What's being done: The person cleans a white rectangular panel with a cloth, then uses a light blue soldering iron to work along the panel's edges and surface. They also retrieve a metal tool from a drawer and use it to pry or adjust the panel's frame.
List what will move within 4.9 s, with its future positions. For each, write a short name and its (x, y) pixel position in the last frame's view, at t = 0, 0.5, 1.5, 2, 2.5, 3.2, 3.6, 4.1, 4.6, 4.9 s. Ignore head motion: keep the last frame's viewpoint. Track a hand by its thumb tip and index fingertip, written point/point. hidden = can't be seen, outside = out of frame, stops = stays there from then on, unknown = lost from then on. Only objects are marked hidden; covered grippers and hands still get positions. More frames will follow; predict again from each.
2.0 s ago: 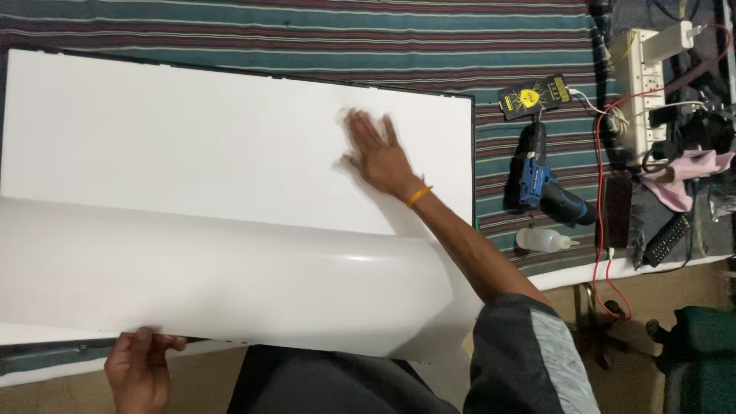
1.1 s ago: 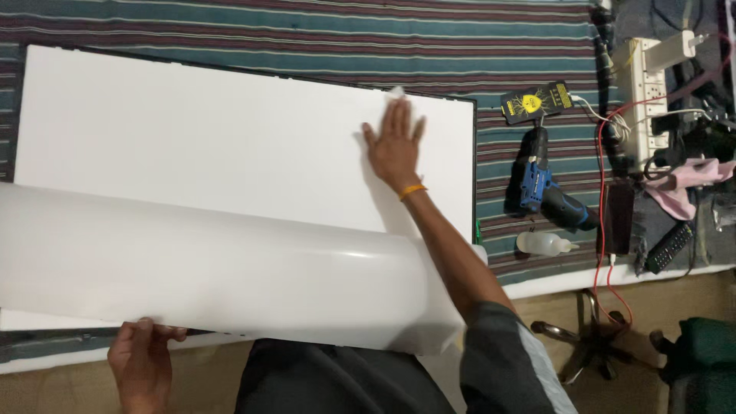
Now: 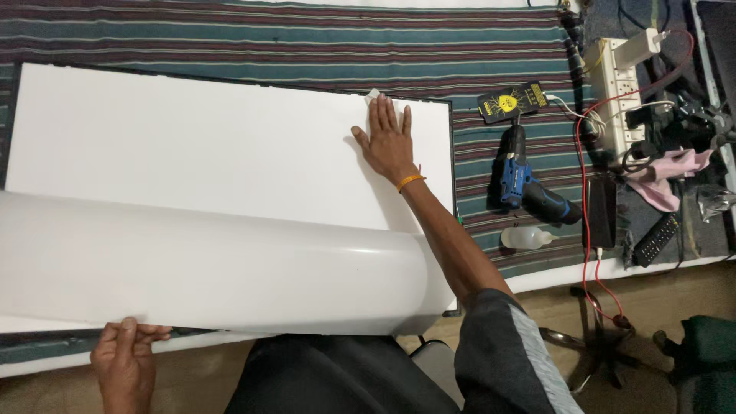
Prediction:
translucent white plastic sheet: (219, 267) (216, 267) (214, 282) (221, 288) (223, 288) (235, 275) (237, 275) (241, 280) (207, 275) (205, 260)
small white cloth: (374, 97) (375, 97) (302, 123) (319, 113) (272, 96) (245, 92) (212, 99) (67, 123) (285, 167) (386, 145)
left hand: (131, 319)/(145, 325) (132, 319)/(145, 325) (160, 328)/(172, 334) (163, 331)/(174, 335) (169, 334)/(180, 337) (185, 332)/(200, 332) (195, 334)/(209, 334) (199, 334)/(213, 333) (185, 328)/(200, 329) (172, 308)/(189, 316)
right hand: (350, 137)/(371, 105) (347, 139)/(372, 105) (296, 164)/(306, 126) (309, 154)/(325, 116) (260, 139)/(276, 100) (227, 136)/(246, 94) (204, 147)/(213, 101) (77, 168)/(73, 120) (300, 186)/(287, 174) (390, 147)/(387, 145)

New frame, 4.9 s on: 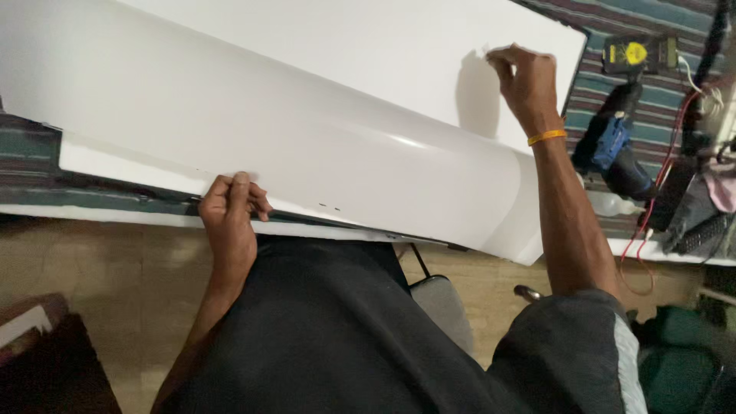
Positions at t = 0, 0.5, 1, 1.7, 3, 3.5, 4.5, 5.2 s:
translucent white plastic sheet: (282, 132) (313, 94) (310, 87) (315, 85) (304, 84) (324, 72) (347, 76) (323, 58)
small white cloth: (490, 54) (592, 171) (487, 140) (391, 133) (498, 146) (302, 102) (209, 98) (336, 188)
left hand: (243, 175)/(257, 187) (251, 123)/(260, 134) (244, 133)/(251, 144) (245, 133)/(253, 144) (246, 130)/(254, 139) (270, 118)/(283, 130) (294, 119)/(302, 126) (269, 78)/(292, 81)
right hand: (494, 57)/(491, 55) (606, 174)/(610, 166) (449, 158)/(481, 138) (355, 170)/(391, 138) (459, 162)/(490, 141) (306, 153)/(307, 103) (233, 134)/(209, 96) (351, 193)/(341, 189)

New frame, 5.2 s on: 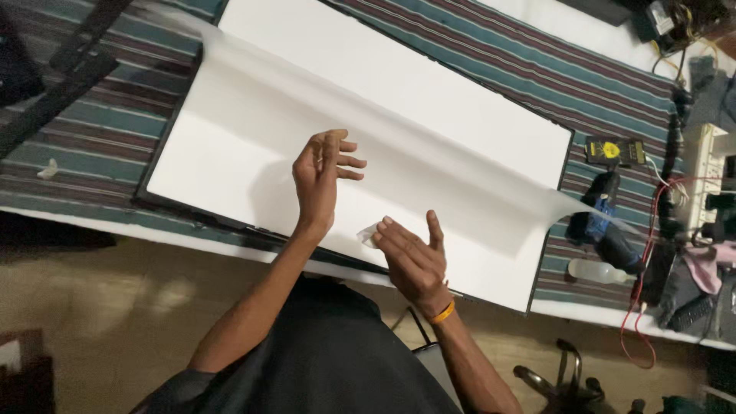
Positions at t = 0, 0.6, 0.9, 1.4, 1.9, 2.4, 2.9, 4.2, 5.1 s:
translucent white plastic sheet: (368, 132) (376, 148) stops
small white cloth: (370, 235) (403, 249) (419, 234) (453, 88) (403, 65) (425, 60) (476, 85) outside (287, 177)
left hand: (333, 143)/(347, 147) (313, 190)/(322, 193) (271, 193)/(279, 194) (151, 191)/(161, 194) (137, 165)/(149, 170) (174, 137)/(185, 140) (169, 123)/(176, 129) (110, 146)/(117, 154) (280, 170)/(301, 163)
right hand: (382, 241)/(375, 236) (413, 255)/(411, 246) (431, 243)/(431, 234) (422, 99)/(448, 84) (388, 86)/(414, 66) (377, 78)/(411, 59) (436, 92)/(473, 86) (198, 12)/outside (296, 187)/(292, 172)

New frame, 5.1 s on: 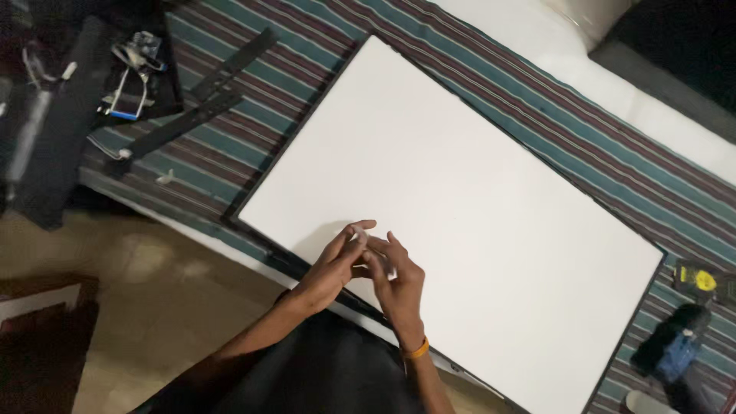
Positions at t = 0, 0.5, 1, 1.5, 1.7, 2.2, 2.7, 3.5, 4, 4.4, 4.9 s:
small white cloth: (363, 241) (198, 153) (193, 157) stops
wooden drawer with grey front: hidden hidden hidden (396, 354) (395, 384) (376, 399) (376, 399) (376, 399) (376, 399) hidden hidden
light blue needle-tipped tool: hidden hidden hidden hidden (401, 386) outside outside (280, 364) (280, 331) (268, 322) (266, 321)
left hand: (359, 234)/(378, 228) (200, 160)/(195, 149) (351, 327)/(353, 316) (316, 372)/(318, 346) (308, 385)/(313, 352) outside/(286, 396) outside/(292, 394) (279, 329)/(306, 317) (256, 266)/(272, 268) (261, 267)/(277, 269) (268, 269)/(286, 273)
right hand: (369, 253)/(369, 239) (337, 335)/(337, 318) (365, 331)/(375, 316) (357, 364)/(372, 370) (341, 405)/(356, 393) (356, 413)/(364, 393) outside (304, 339)/(274, 342) (288, 314)/(284, 310) (280, 303)/(274, 293) (285, 299)/(273, 293)

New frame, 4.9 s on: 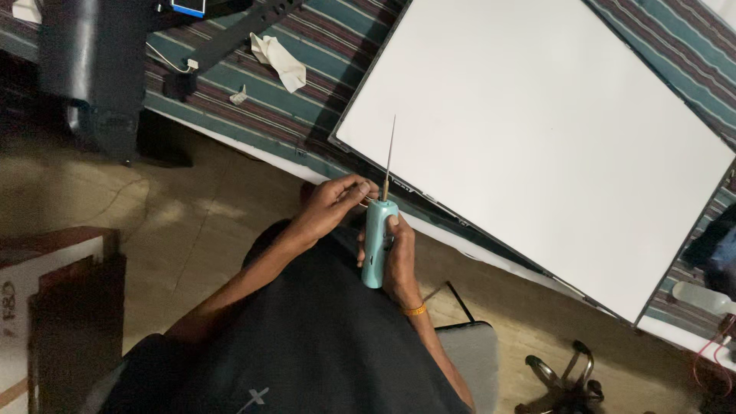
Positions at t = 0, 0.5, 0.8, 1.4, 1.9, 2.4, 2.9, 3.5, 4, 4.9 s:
light blue needle-tipped tool: (377, 236) (398, 226) (364, 208) (358, 204) (351, 203) (357, 202) (359, 209) (366, 206) (376, 240) (370, 243)
left hand: (365, 187)/(377, 191) (366, 184)/(380, 180) (364, 178)/(375, 161) (366, 181)/(370, 160) (359, 179)/(360, 143) (361, 181)/(354, 140) (349, 177)/(355, 145) (361, 178)/(350, 135) (331, 164)/(325, 142) (345, 160)/(334, 130)
right hand: (395, 214)/(369, 211) (431, 196)/(381, 195) (403, 198)/(380, 173) (367, 218)/(378, 179) (345, 226)/(368, 181) (355, 215)/(375, 177) (366, 219)/(377, 181) (358, 208)/(381, 167) (372, 216)/(367, 209) (361, 215)/(358, 221)

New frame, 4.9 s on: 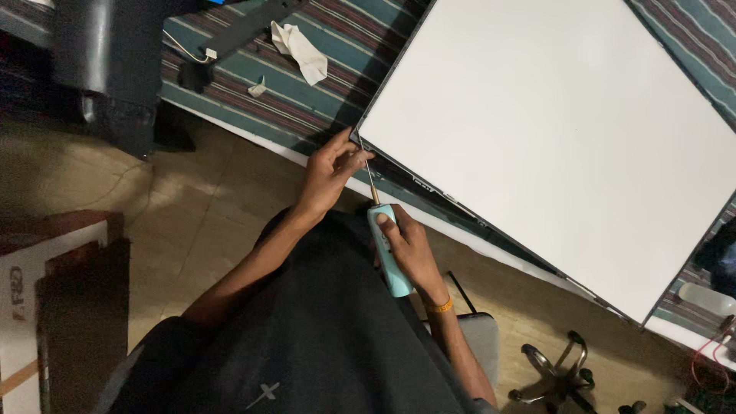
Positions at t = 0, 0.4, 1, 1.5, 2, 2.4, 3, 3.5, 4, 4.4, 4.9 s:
light blue needle-tipped tool: (389, 243) (390, 241) (397, 240) (413, 206) (427, 188) (425, 187) stops
left hand: (365, 156)/(353, 124) (365, 155)/(354, 123) (365, 152)/(356, 123) (364, 147)/(364, 126) (366, 144)/(369, 129) (365, 143)/(368, 130) (366, 141)/(366, 130) (365, 138)/(367, 132) (367, 136)/(365, 136) stops
right hand: (380, 214)/(375, 219) (381, 216)/(372, 214) (386, 217)/(382, 213) (402, 209)/(413, 190) (414, 198)/(426, 174) (412, 196)/(425, 172) (411, 197)/(423, 170) (410, 196)/(421, 170) (410, 197)/(421, 171) (409, 195)/(422, 170) (410, 192)/(423, 163)

